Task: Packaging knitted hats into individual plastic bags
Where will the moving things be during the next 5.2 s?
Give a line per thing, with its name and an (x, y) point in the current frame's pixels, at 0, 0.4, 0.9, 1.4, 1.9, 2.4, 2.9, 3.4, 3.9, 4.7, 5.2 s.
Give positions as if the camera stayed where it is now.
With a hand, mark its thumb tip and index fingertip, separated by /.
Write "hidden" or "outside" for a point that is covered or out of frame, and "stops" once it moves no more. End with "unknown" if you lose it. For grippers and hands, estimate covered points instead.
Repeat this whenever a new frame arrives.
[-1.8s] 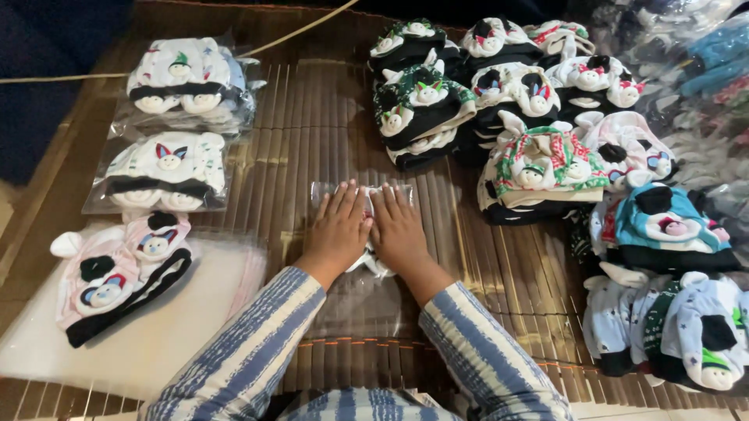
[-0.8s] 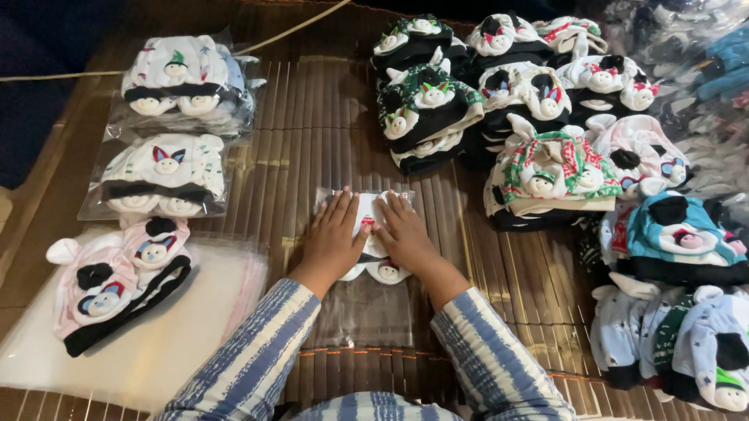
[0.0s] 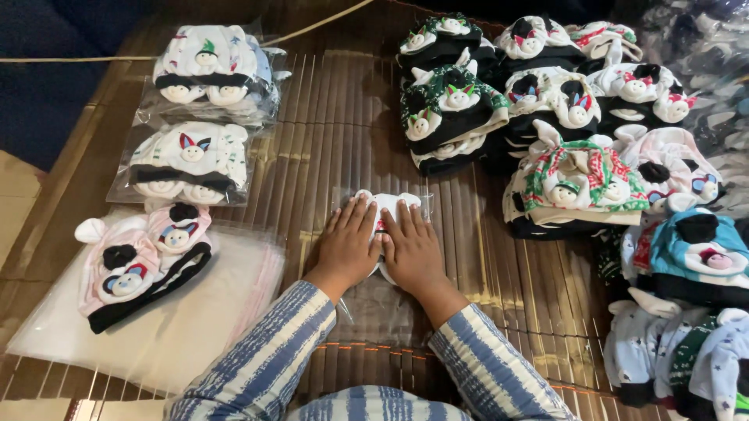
left hand: (379, 238)/(375, 203) (360, 226)/(359, 194) (324, 279)/(324, 275) (321, 272)/(317, 263) (325, 273)/(315, 248) (321, 257)/(320, 232) (303, 300)/(332, 277) (326, 255)/(319, 238) (334, 242)/(327, 239) (334, 229)/(330, 229) (336, 230)/(328, 228)
right hand: (385, 237)/(384, 209) (419, 225)/(431, 197) (436, 285)/(437, 283) (437, 281)/(438, 280) (435, 279)/(436, 273) (436, 268)/(436, 262) (434, 291)/(434, 283) (449, 259)/(451, 260) (438, 249)/(443, 253) (436, 248)/(448, 235) (434, 246)/(441, 239)

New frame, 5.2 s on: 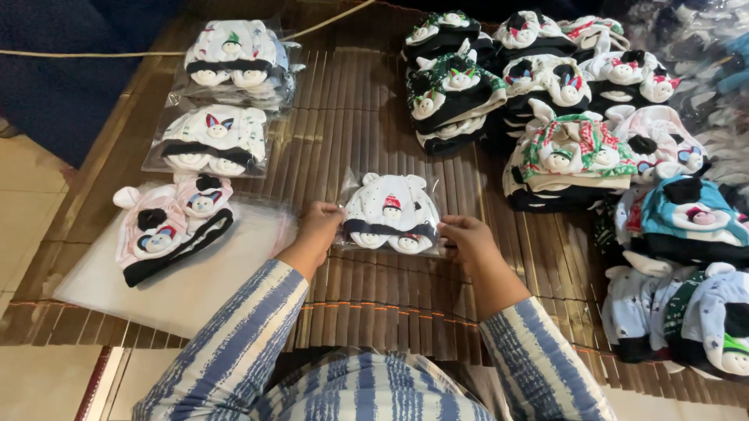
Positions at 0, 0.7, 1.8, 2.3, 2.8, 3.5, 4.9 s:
white hat set in clear plastic bag: (391, 212) (394, 216) (389, 223) stops
left hand: (345, 212)/(337, 210) (388, 204)/(391, 174) (387, 215)/(386, 187) (388, 217)/(386, 188) (387, 216)/(386, 188) (384, 212)/(382, 185) (382, 226)/(378, 197)
right hand: (439, 225)/(446, 219) (398, 200)/(404, 177) (393, 215)/(393, 190) (394, 216)/(393, 191) (395, 217)/(395, 192) (394, 211)/(395, 188) (388, 230)/(389, 202)

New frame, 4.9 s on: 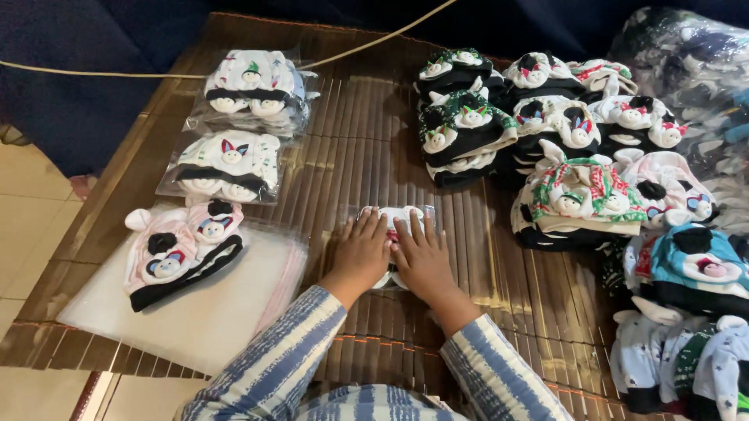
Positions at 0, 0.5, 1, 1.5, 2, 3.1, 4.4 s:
white hat set in clear plastic bag: (392, 246) (391, 246) (391, 248) (392, 243) (391, 244) (384, 255) (222, 162)
left hand: (388, 244)/(385, 215) (389, 250)/(385, 219) (386, 248)/(384, 219) (390, 235)/(389, 208) (388, 237)/(388, 210) (349, 251)/(357, 264) (170, 162)/(156, 144)
right hand: (394, 249)/(396, 221) (393, 251)/(391, 223) (392, 249)/(392, 228) (395, 236)/(394, 208) (393, 237)/(394, 211) (381, 299)/(375, 256) (400, 298)/(409, 256)

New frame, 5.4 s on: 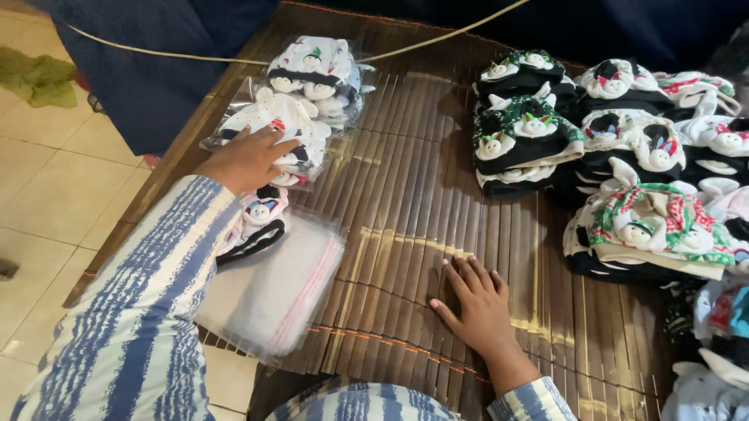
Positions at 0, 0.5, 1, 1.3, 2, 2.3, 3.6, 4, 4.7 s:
dark green hat with white ears: (527, 134) (527, 134) (525, 137) (518, 142) (502, 134) (426, 204) (439, 252) stops
dark green bootie with animal face: (535, 120) (535, 120) (535, 120) (532, 123) (489, 156) (463, 176) (466, 269) (464, 273) (508, 262)
dark green bootie with animal face: (493, 138) (493, 138) (493, 138) (494, 144) (451, 181) (424, 205) (424, 274) (427, 275) (379, 234)
left hand: (278, 169)/(295, 141) (384, 211)/(386, 169) (439, 233)/(430, 207) (438, 233)/(429, 209) (438, 233)/(430, 209) (406, 210)/(404, 199) (413, 247)/(421, 223) (408, 291)/(437, 264) (363, 258)/(387, 248)
right hand: (432, 302)/(448, 261) (441, 295)/(451, 261) (544, 135)/(577, 131) (518, 114)/(573, 126) (500, 111)/(502, 120) (439, 200)/(470, 185) (461, 282)/(490, 250) (455, 303)/(451, 273) (512, 294)/(506, 273)

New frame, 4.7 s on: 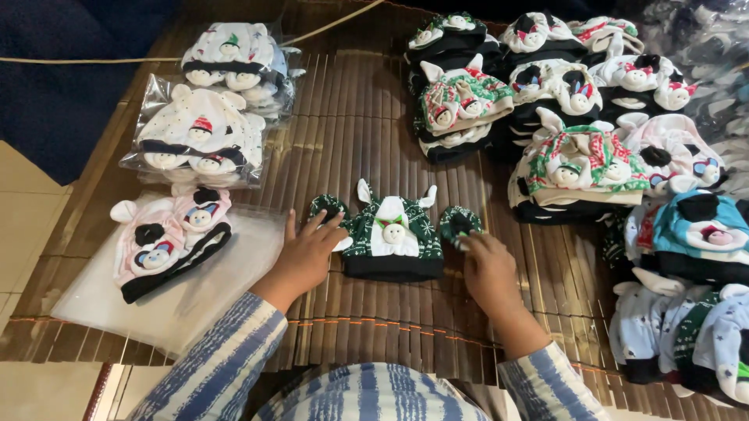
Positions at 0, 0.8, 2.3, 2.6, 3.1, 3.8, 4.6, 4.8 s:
dark green hat with white ears: (393, 235) (394, 236) (396, 235) (400, 228) (401, 226) (405, 225) (401, 223) (407, 225)
dark green bootie with animal face: (461, 229) (464, 236) (465, 227) (502, 223) (417, 252) (437, 255) (428, 262) (428, 262)
left hand: (322, 250)/(345, 236) (382, 211)/(378, 193) (394, 272)/(398, 256) (401, 229)/(402, 221) (404, 217)/(409, 214) (412, 250)/(425, 233) (390, 256)/(411, 229) (388, 250)/(397, 220)
right hand: (470, 258)/(461, 239) (402, 281)/(400, 274) (473, 249)/(463, 230) (509, 234)/(506, 223) (413, 276)/(400, 254) (432, 270)/(427, 252) (334, 256)/(319, 222) (331, 238)/(325, 219)

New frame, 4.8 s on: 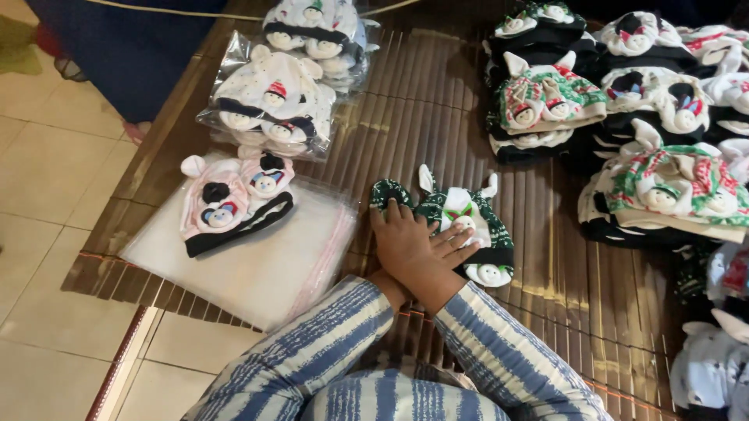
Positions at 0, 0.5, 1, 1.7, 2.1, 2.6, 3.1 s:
dark green bootie with animal face: (391, 205) (491, 210) (500, 241) (514, 232) (456, 244) (449, 250) hidden
left hand: (441, 249)/(453, 218) (448, 263)/(475, 244) (442, 255)/(457, 235) (434, 235)/(432, 228) (436, 222)/(437, 216) (436, 237)/(440, 229) (413, 256)/(431, 232)
right hand: (379, 226)/(376, 206) (510, 214)/(511, 195) (481, 268)/(477, 240) (501, 261)/(514, 229) (432, 271)/(430, 245) (422, 262)/(428, 245) (409, 275)/(420, 251)

